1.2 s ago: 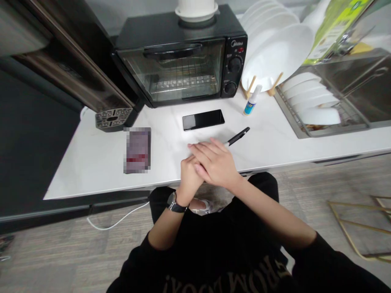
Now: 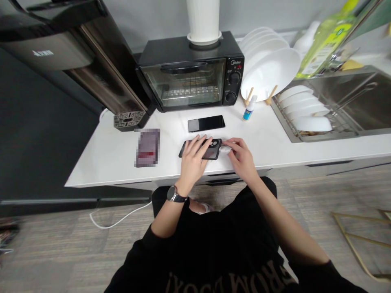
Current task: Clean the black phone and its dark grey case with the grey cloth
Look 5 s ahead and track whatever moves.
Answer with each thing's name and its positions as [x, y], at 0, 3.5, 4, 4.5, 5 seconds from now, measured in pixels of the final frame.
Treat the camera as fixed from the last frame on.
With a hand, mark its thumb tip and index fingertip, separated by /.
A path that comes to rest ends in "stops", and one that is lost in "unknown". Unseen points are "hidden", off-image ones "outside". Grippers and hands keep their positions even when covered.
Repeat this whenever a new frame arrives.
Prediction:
dark grey phone case: [203, 150] hidden [209, 119] [209, 120] [207, 124]
grey cloth: [225, 149] [208, 111] [212, 111] [208, 104] [206, 110]
right hand: [226, 150]/[222, 144] [212, 106]/[203, 100] [213, 106]/[205, 100] [208, 108]/[203, 96] [205, 115]/[196, 106]

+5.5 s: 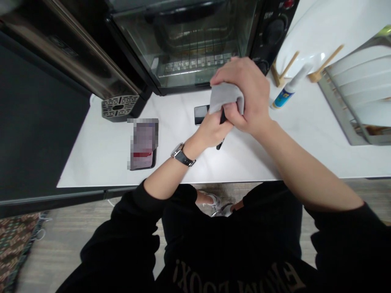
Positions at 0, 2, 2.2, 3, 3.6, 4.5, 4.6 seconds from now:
dark grey phone case: [223, 117] [231, 114] [233, 121] [242, 157] [242, 153] [241, 157] [240, 158]
grey cloth: [226, 97] [200, 139] [217, 125] [254, 142] [218, 162] [221, 164] [238, 148]
left hand: [239, 116]/[236, 111] [223, 113]/[221, 108] unknown
right hand: [226, 101]/[207, 89] [215, 139]/[201, 124] [225, 135]/[211, 111] [255, 162]/[248, 148] [220, 194]/[219, 166] [218, 198]/[220, 164] [223, 188]/[224, 159]

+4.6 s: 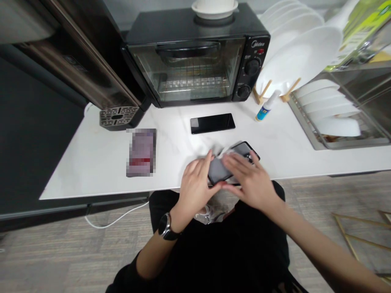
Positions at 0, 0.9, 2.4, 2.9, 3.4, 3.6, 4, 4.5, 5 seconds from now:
dark grey phone case: [232, 163] [224, 158] [229, 158] [233, 155] [233, 154] [229, 159] [228, 161] [232, 160] [234, 159]
grey cloth: [230, 155] [281, 153] [225, 153] [214, 165] [214, 163] [235, 150] [233, 154] [229, 159] [216, 165]
left hand: [221, 179]/[213, 149] [212, 165]/[215, 156] [221, 176]/[210, 144] [219, 175]/[211, 145] [220, 178]/[211, 145] stops
right hand: [218, 190]/[218, 164] [300, 164]/[287, 148] [217, 185]/[220, 155] [212, 194]/[218, 157] [215, 193]/[217, 156] [222, 184]/[229, 149] [222, 184]/[227, 152] [218, 197]/[223, 156] [217, 208]/[215, 168]

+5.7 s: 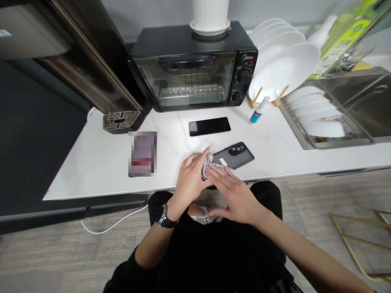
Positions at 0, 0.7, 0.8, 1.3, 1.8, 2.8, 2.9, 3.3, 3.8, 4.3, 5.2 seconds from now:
grey cloth: [209, 166] [221, 160] [212, 163] [228, 154] [242, 146] [214, 163] [216, 162] [215, 158] [241, 149] [246, 149] [240, 144]
left hand: [218, 178]/[210, 148] [220, 179]/[212, 147] [220, 178]/[212, 147] [221, 179]/[214, 146] [222, 180]/[214, 145] [221, 177]/[213, 143] [221, 177]/[213, 143] [221, 178]/[213, 143] [220, 178]/[213, 142] [221, 177]/[214, 142] [224, 176]/[216, 143]
right hand: [215, 202]/[215, 164] [218, 195]/[224, 158] [217, 200]/[220, 163] [219, 184]/[221, 157] [231, 174]/[242, 146] [213, 193]/[218, 158] [218, 192]/[222, 159] [220, 189]/[222, 158] [225, 180]/[233, 151] [229, 173]/[238, 147] [228, 170]/[239, 144]

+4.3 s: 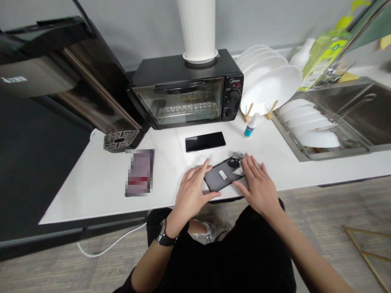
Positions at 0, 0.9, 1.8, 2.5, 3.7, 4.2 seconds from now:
dark grey phone case: [226, 173] [222, 173] [229, 174] [230, 173] [235, 163] [235, 163]
black phone: [205, 142] [205, 142] [205, 142] [205, 142] [202, 139] [209, 172]
grey cloth: [241, 165] [235, 161] [211, 180] [211, 179] [260, 156] [228, 156]
left hand: [218, 194]/[209, 159] [221, 194]/[211, 161] [215, 190]/[210, 160] [217, 191]/[209, 160] [196, 147]/[194, 141] [208, 174]/[205, 164]
right hand: [225, 191]/[233, 164] [225, 187]/[234, 161] [211, 205]/[212, 178] [211, 204]/[214, 174] [263, 166]/[261, 155] [233, 177]/[226, 160]

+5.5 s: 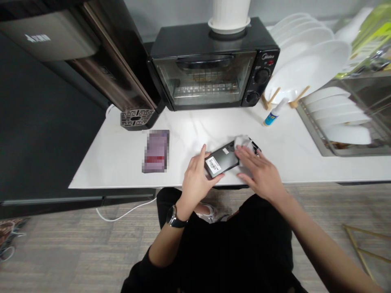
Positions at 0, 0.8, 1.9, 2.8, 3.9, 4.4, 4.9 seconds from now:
grey cloth: [243, 145] [219, 162] [245, 152] [222, 159] stops
left hand: [221, 174]/[206, 144] [215, 172]/[206, 144] [222, 174]/[210, 144] [215, 172]/[210, 144] stops
right hand: [229, 178]/[229, 153] [219, 188]/[211, 167] [233, 179]/[229, 157] [209, 201]/[209, 164] [201, 195]/[208, 159] [204, 191]/[209, 156] [202, 191]/[209, 156]

